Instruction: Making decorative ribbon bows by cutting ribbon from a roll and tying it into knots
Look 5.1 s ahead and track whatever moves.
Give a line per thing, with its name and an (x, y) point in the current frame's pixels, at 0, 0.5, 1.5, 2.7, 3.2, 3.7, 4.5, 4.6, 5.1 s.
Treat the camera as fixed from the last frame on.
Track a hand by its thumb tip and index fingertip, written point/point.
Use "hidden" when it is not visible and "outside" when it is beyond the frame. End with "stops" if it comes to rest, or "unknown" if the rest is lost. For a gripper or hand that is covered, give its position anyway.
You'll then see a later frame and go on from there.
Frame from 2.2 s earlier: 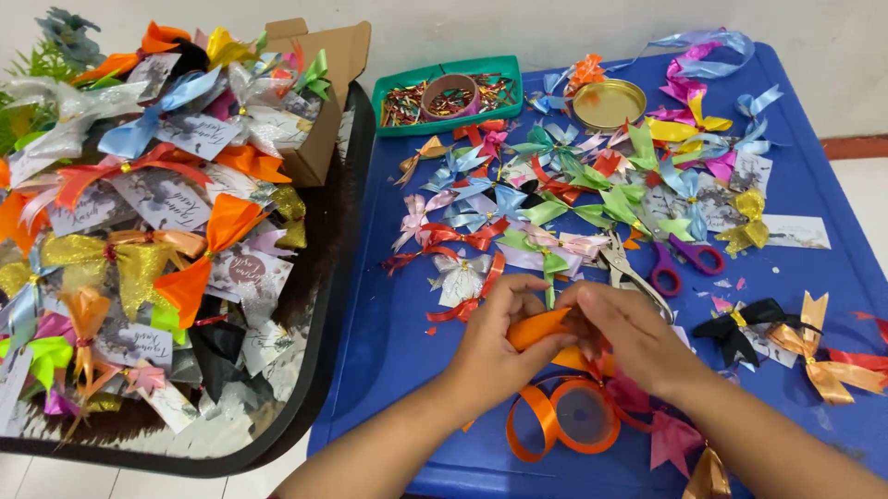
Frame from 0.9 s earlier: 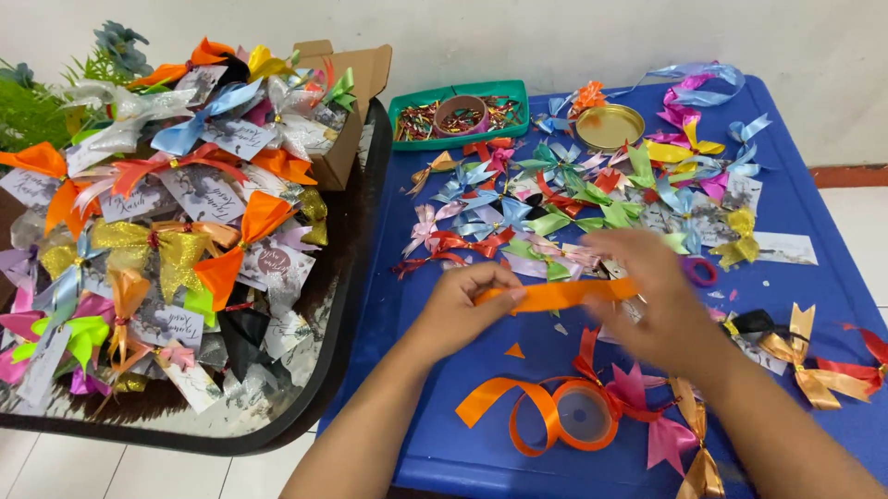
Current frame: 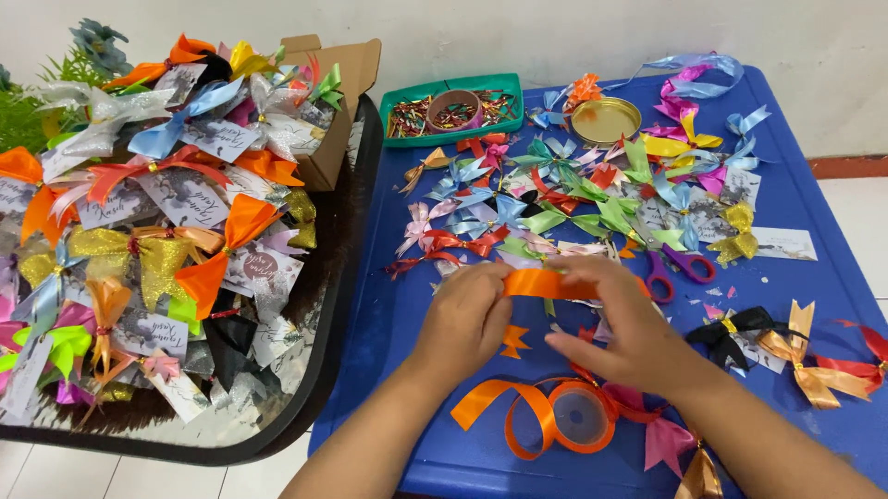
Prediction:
cut length of orange satin ribbon (bow): (538, 283) (535, 266) (553, 273) (546, 287) (510, 273) (524, 276) (560, 293) (558, 294) (567, 306)
left hand: (509, 289)/(503, 299) (510, 282)/(483, 283) (546, 323)/(542, 259) (545, 307)/(522, 256) (500, 275)/(480, 254) (516, 280)/(491, 245) (555, 313)/(547, 304) (556, 313)/(550, 305) (556, 318)/(554, 313)
right hand: (549, 338)/(563, 276) (572, 331)/(570, 316) (573, 305)/(573, 267) (562, 305)/(589, 299) (552, 298)/(538, 309) (583, 267)/(549, 285) (554, 300)/(554, 277) (555, 300)/(555, 276) (602, 280)/(592, 276)

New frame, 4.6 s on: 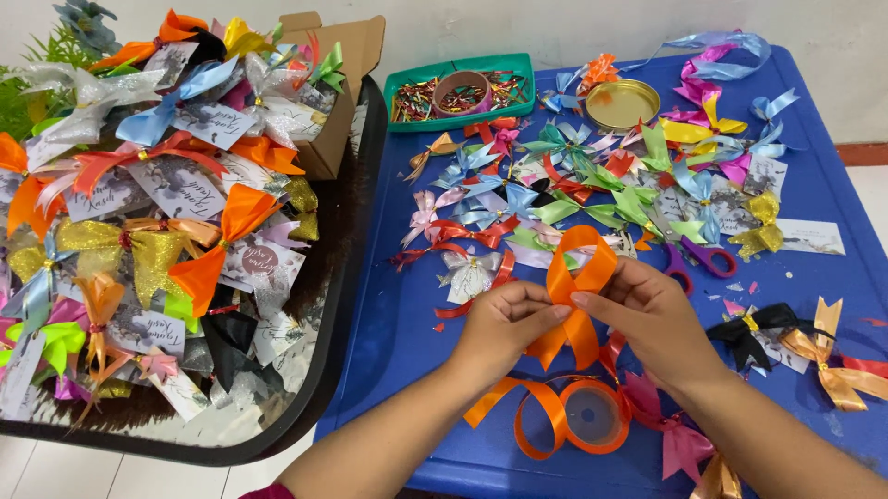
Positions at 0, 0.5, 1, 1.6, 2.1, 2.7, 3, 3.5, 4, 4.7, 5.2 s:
cut length of orange satin ribbon (bow): (572, 291) (581, 305) (558, 321) (558, 324) (562, 328) (564, 325) (563, 322) (552, 307) (556, 306) (557, 308) (506, 261)
left hand: (568, 310)/(562, 302) (568, 317)/(567, 312) (558, 326)/(561, 303) (557, 322)/(562, 306) (566, 324)/(547, 293) (566, 342)/(561, 291) (566, 310)/(568, 299) (549, 294)/(547, 285) (553, 300)/(548, 287) (555, 302)/(540, 292) (499, 253)/(487, 250)
right hand: (569, 298)/(568, 273) (619, 277)/(608, 273) (578, 316)/(570, 305) (574, 318)/(565, 301) (574, 321)/(567, 311) (577, 314)/(572, 312) (576, 310)/(568, 307) (572, 308)/(564, 287) (577, 304)/(575, 274) (584, 289)/(578, 257) (600, 299)/(594, 241)

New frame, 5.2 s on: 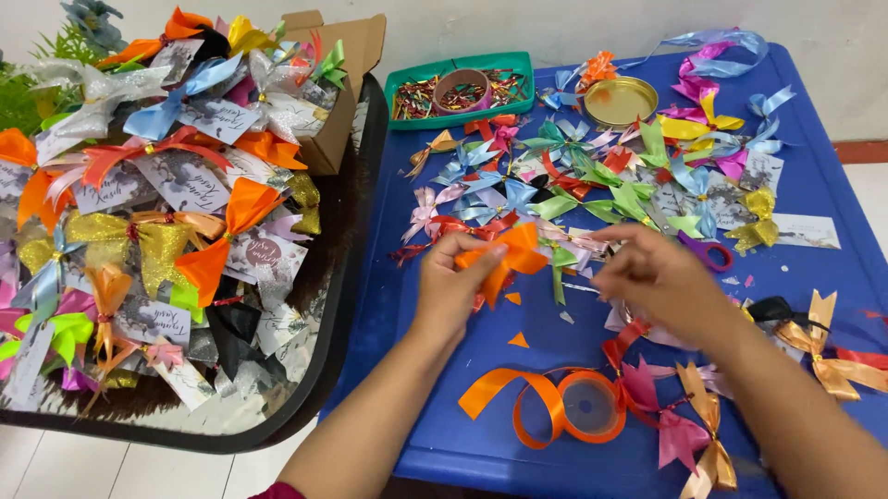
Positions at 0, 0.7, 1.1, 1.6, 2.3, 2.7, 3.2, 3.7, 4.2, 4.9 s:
cut length of orange satin ribbon (bow): (506, 255) (490, 244) (497, 244) (494, 243) (463, 227) (540, 291) stops
silver twist tie: (580, 287) (580, 287) (588, 280) (597, 271) (605, 254) (609, 244) (559, 285) (546, 288) (552, 299) (546, 297)
left hand: (500, 247)/(488, 245) (484, 236)/(473, 242) (490, 241)/(477, 242) (487, 236)/(470, 246) (449, 226)/(439, 236) (535, 282)/(517, 285) (545, 294)/(537, 296) (543, 287)/(525, 272) (546, 296)/(552, 282) (545, 290)/(544, 277)
right hand: (600, 292)/(593, 235) (595, 280)/(593, 252) (604, 266)/(599, 245) (628, 256)/(626, 242) (605, 272)/(602, 274) (627, 255)/(616, 244) (575, 299)/(569, 304) (564, 307)/(554, 300) (564, 306)/(550, 317) (560, 312)/(548, 310)

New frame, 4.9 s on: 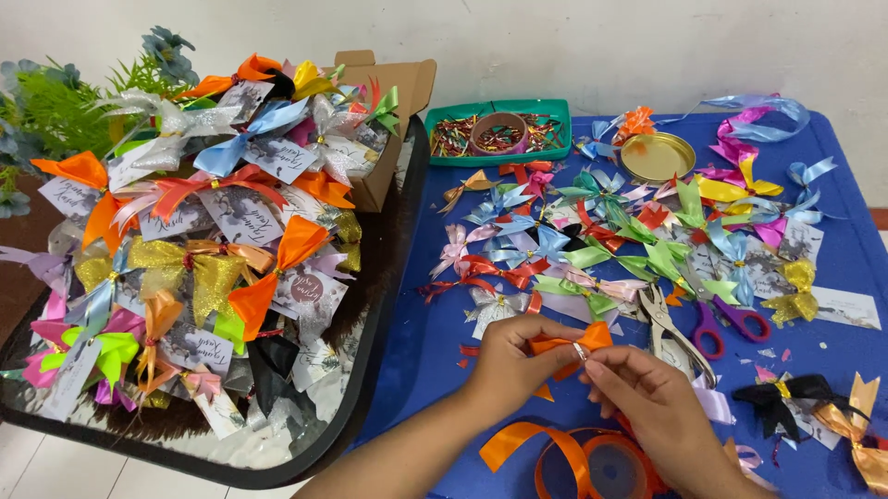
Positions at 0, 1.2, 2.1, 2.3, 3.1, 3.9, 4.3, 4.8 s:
cut length of orange satin ribbon (bow): (576, 348) (582, 340) (581, 363) (596, 391) (595, 387) (597, 381) (595, 379) (604, 372)
silver twist tie: (579, 352) (575, 338) (573, 358) (580, 380) (590, 376) (593, 367) (596, 366) (600, 364)
left hand: (581, 347)/(580, 333) (565, 332)/(576, 316) (569, 360)/(579, 343) (578, 388)/(595, 376) (592, 393)/(603, 368) (590, 383)/(608, 361) (590, 383)/(596, 345) (598, 368)/(599, 362)
right hand: (592, 369)/(578, 364) (588, 366)/(582, 352) (591, 374)/(585, 357) (597, 392)/(593, 372) (606, 372)/(610, 365) (600, 362)/(604, 359) (597, 362)/(589, 362) (607, 352)/(604, 355)

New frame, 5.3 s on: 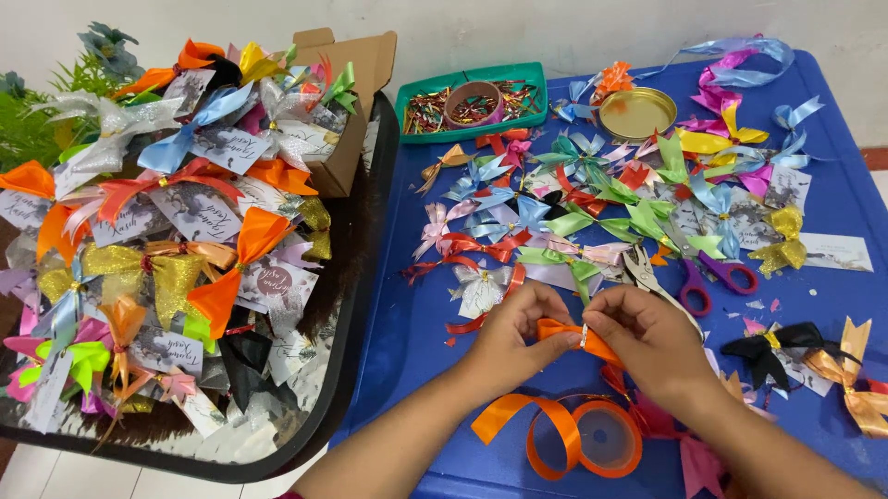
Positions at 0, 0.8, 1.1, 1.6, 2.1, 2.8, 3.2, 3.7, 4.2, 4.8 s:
cut length of orange satin ribbon (bow): (581, 337) (585, 338) (583, 336) (580, 339) (579, 336) (578, 336) (579, 331) (570, 330) (582, 321) (563, 301)
silver twist tie: (584, 335) (586, 337) (587, 332) (584, 338) (590, 335) (585, 329) hidden hidden hidden (564, 317)
left hand: (579, 337)/(565, 312) (579, 346)/(586, 330) (582, 346)/(584, 330) (581, 347)/(581, 336) (590, 348)/(586, 333) (585, 340)/(581, 335) (590, 339)/(591, 335) (582, 330)/(578, 330) (579, 332)/(585, 312) (555, 313)/(556, 299)
right hand: (589, 317)/(585, 318) (591, 316)/(588, 310) (594, 316)/(591, 310) (585, 318)/(582, 314) (592, 317)/(590, 315) (593, 321)/(582, 302) (594, 323)/(599, 308) (586, 325)/(607, 319) (589, 341)/(582, 357) (595, 320)/(597, 307)

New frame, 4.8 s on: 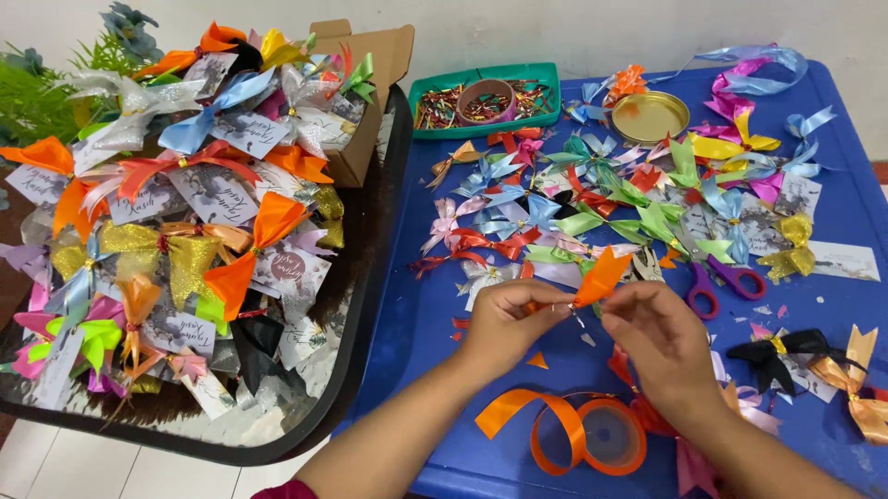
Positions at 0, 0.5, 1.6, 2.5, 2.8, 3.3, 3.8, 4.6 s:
left hand: (568, 310)/(570, 296) (575, 311)/(576, 298) (571, 304)/(572, 297) (561, 300)/(564, 297) (571, 304)/(575, 300) (567, 314)/(577, 288) (567, 310)/(568, 282) (565, 308)/(556, 279)
right hand: (609, 318)/(611, 306) (580, 326)/(578, 330) (588, 330)/(585, 331) (590, 328)/(606, 266) (594, 314)/(592, 291) (594, 315)/(594, 298) (596, 315)/(584, 313) (567, 348)/(566, 311)

